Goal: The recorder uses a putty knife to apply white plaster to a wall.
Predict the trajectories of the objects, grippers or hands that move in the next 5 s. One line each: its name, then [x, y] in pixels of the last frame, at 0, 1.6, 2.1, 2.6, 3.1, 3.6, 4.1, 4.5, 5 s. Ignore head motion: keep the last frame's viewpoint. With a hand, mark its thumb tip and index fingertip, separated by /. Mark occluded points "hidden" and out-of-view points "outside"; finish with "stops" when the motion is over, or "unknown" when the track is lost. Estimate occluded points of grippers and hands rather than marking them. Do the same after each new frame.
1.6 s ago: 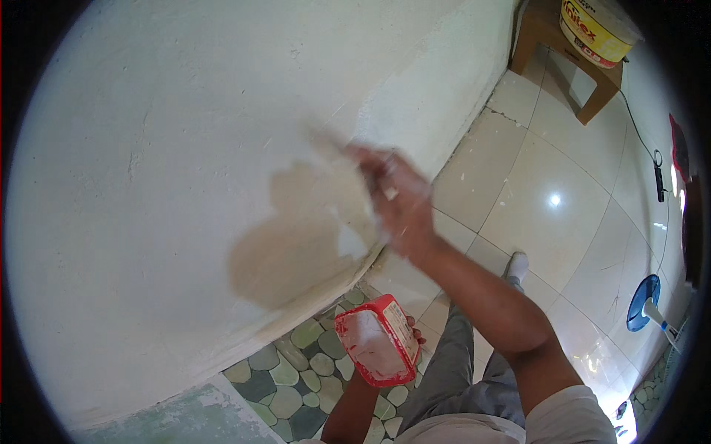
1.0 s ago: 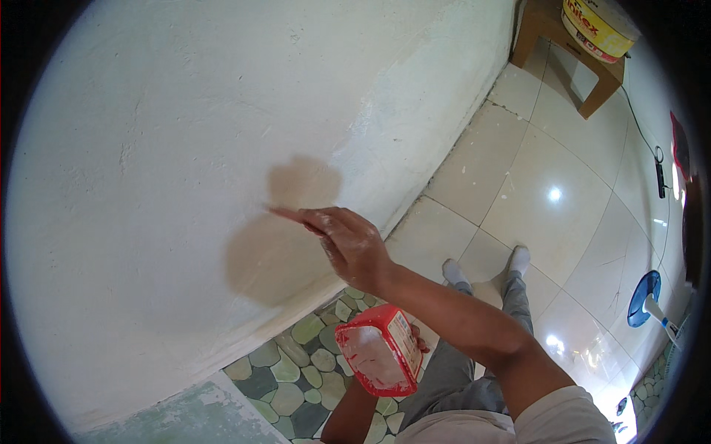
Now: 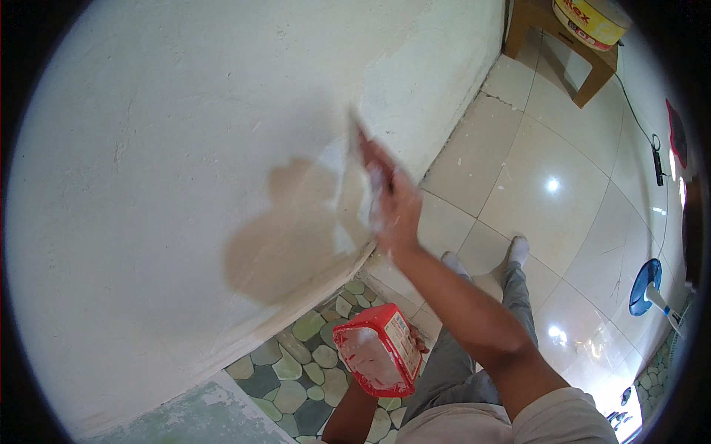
red putty knife: [362, 139] [360, 115] [197, 264] [231, 182] [294, 279] [433, 335] [433, 319] [411, 326] [429, 315]
red plastic plaster tub: [378, 351] hidden [377, 380] [368, 371] [374, 356] [396, 319] [442, 294] [427, 302] [398, 301]
right hand: [376, 176]/[372, 148] [356, 148]/[356, 125] [235, 289]/[206, 261] [252, 230]/[233, 203] [322, 286]/[308, 263] [453, 342]/[446, 324] [444, 334]/[438, 321] [425, 337]/[421, 324] [442, 328]/[441, 310]

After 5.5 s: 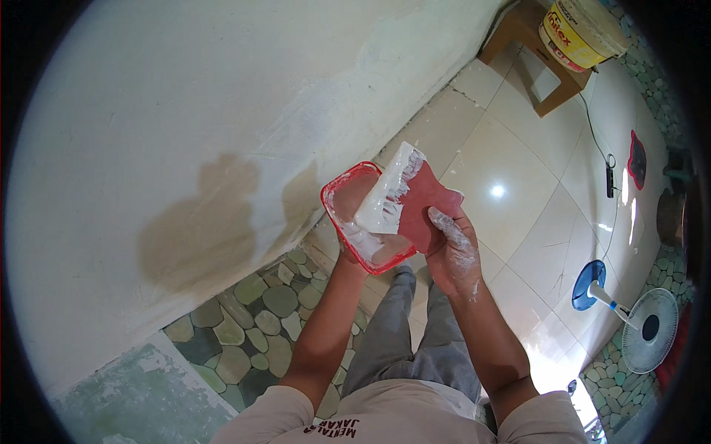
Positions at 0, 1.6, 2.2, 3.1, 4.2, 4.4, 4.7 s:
red putty knife: [409, 202] [291, 171] [284, 108] [263, 132] [317, 129] [265, 151] [271, 199]
red plastic plaster tub: [361, 219] [308, 331] [311, 337] [306, 355] stops
left hand: [348, 206]/[369, 185] [304, 318]/[333, 304] [298, 323]/[335, 319] [302, 343]/[330, 332] stops
right hand: [436, 211]/[431, 193] [297, 180]/[289, 157] [276, 150]/[275, 137] [261, 165]/[267, 137] [320, 146]/[321, 130] [274, 181]/[275, 156] [283, 210]/[274, 189]

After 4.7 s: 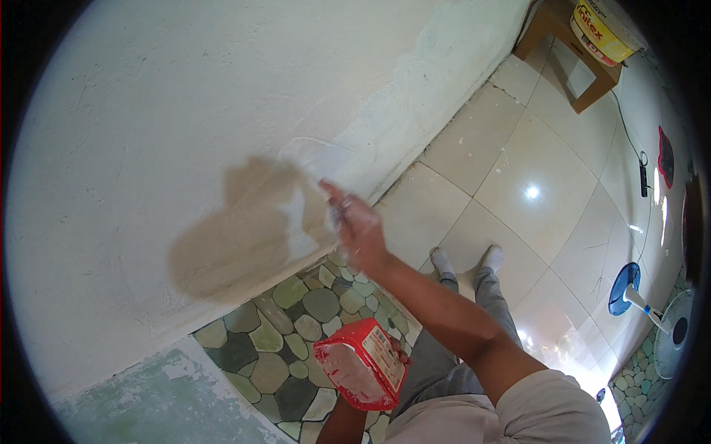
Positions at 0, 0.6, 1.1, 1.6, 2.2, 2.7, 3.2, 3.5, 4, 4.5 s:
red putty knife: [329, 189] [269, 185] [364, 104] [278, 234] [289, 261] [531, 244] outside outside [334, 428] [315, 441]
red plastic plaster tub: [360, 365] [364, 363] [363, 367] [363, 373] [370, 385] [372, 347] [389, 374] [362, 394] [347, 384] [335, 380]
left hand: [353, 347]/[387, 338] [358, 348]/[391, 340] [356, 352]/[388, 341] [353, 361]/[384, 349] [352, 372]/[383, 355] [352, 347]/[369, 317] [329, 376]/[356, 333] [308, 385]/[327, 366] [300, 374]/[320, 357] [292, 367]/[311, 355]
right hand: [343, 202]/[333, 176] [293, 226]/[279, 191] [368, 135]/[369, 113] [301, 241]/[286, 224] [320, 275]/[310, 259] [547, 247]/[538, 223] outside outside [352, 435]/[333, 426] outside/[324, 443]

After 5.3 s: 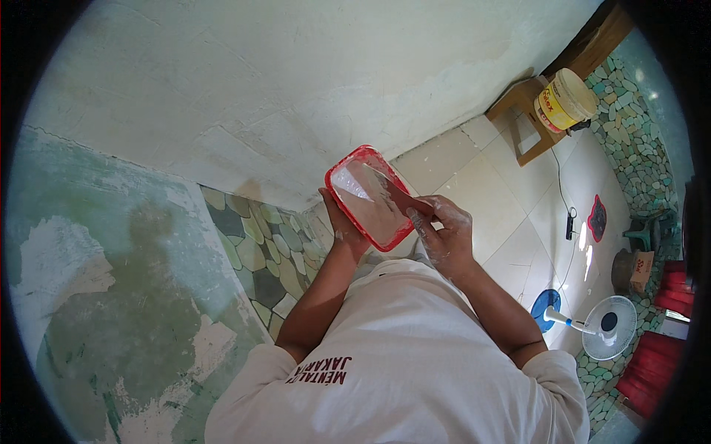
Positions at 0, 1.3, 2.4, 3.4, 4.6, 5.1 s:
red putty knife: [397, 196] [378, 206] [433, 163] [337, 80] [324, 109] [375, 88]
red plastic plaster tub: [369, 199] [363, 197] [380, 185] [336, 247] [340, 258] [335, 268]
left hand: [342, 192]/[354, 165] [331, 190]/[354, 170] [367, 166]/[385, 155] [323, 218]/[347, 213] [333, 244]/[356, 245] [313, 249]/[352, 244]
right hand: [412, 213]/[411, 204] [398, 220]/[395, 203] [442, 175]/[437, 166] [329, 104]/[343, 83] [330, 131]/[335, 106] [369, 101]/[378, 87]

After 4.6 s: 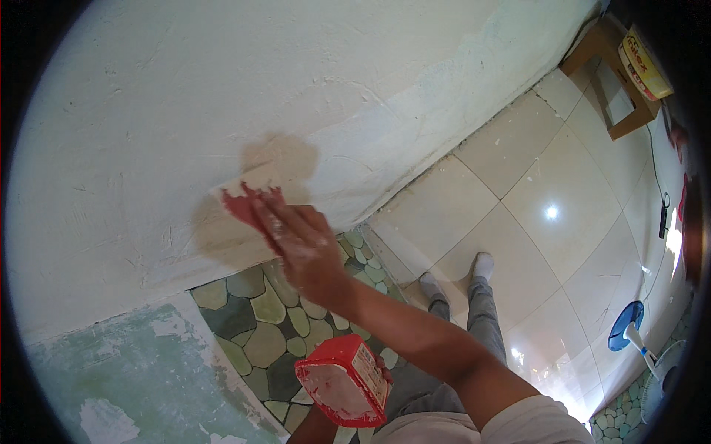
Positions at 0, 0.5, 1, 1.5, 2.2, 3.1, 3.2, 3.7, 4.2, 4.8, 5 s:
red putty knife: [251, 200] [351, 98] [250, 219] [314, 121] [362, 105] [323, 152] [306, 142] [264, 261] [248, 395] [272, 426] [279, 426]
red plastic plaster tub: [343, 381] [344, 381] [346, 380] [343, 384] [343, 386] [346, 389] [345, 390] [333, 396] [321, 348] [296, 384] [309, 364]
left hand: [337, 362]/[371, 355] [323, 352]/[368, 350] [334, 356]/[372, 352] [324, 356]/[367, 352] [316, 357]/[368, 357] [323, 360]/[368, 358] [319, 361]/[368, 359] [309, 376]/[346, 367] [291, 345]/[308, 312] [260, 385]/[273, 344] [264, 372]/[286, 330]
right hand: [281, 229]/[265, 189] [347, 129]/[356, 94] [281, 242]/[264, 204] [306, 162]/[318, 122] [354, 144]/[360, 112] [324, 192]/[322, 162] [310, 185]/[311, 152] [277, 269]/[273, 246] [269, 429]/[255, 379] outside/[280, 433] [301, 443]/[286, 428]

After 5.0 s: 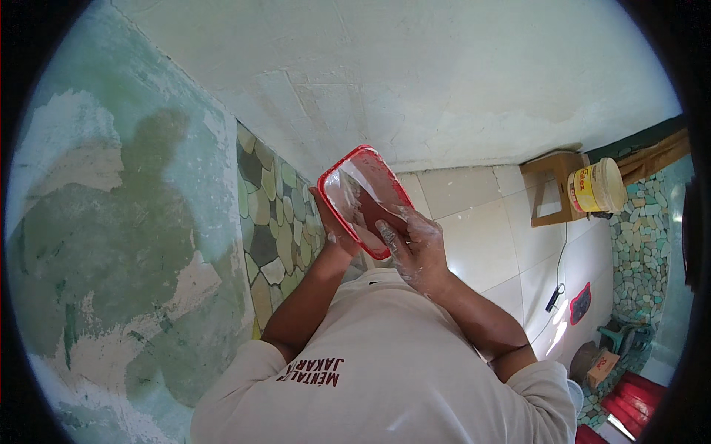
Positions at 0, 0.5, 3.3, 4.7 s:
red putty knife: [372, 206] [400, 198] [498, 183] [457, 105]
red plastic plaster tub: [362, 200] [359, 186] [437, 184] [436, 172]
left hand: [312, 198]/[355, 173] [317, 183]/[362, 160] [448, 180]/[450, 172] [434, 168]/[440, 176]
right hand: [383, 226]/[382, 206] [414, 215]/[415, 197] [505, 196]/[502, 189] [446, 120]/[462, 111]

